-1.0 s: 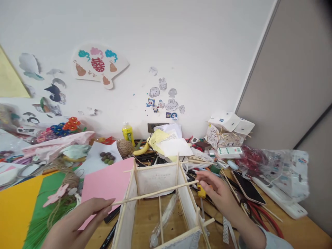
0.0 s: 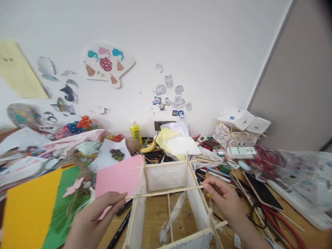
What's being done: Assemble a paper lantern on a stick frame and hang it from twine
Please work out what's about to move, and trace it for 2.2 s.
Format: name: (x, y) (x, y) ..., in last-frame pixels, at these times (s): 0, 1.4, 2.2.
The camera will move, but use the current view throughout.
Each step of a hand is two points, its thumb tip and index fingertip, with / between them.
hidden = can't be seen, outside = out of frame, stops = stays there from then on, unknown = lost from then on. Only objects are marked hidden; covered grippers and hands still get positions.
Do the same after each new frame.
left hand: (126, 204)/(125, 201) (126, 209)/(127, 204) (127, 201)/(131, 208)

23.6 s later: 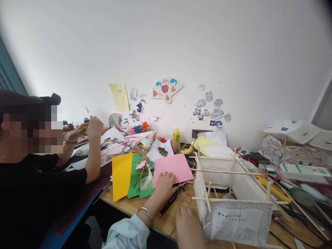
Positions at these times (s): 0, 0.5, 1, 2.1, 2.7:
pink paper sheet: (173, 169) (168, 165) (165, 158) (168, 161) (168, 161)
left hand: (179, 185)/(175, 179) (172, 177)/(170, 174) (163, 169)/(160, 159) (194, 157)/(193, 156) (160, 145)/(161, 146)
right hand: (182, 215)/(176, 212) (180, 197)/(175, 189) (180, 191)/(175, 190) (180, 208)/(177, 190) (171, 204)/(166, 183)

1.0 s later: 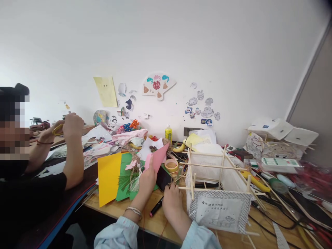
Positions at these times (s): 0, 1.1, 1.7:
left hand: (155, 169)/(152, 158) (186, 155)/(184, 154) (152, 144)/(153, 145)
right hand: (172, 190)/(167, 189) (173, 207)/(169, 188) (163, 204)/(158, 183)

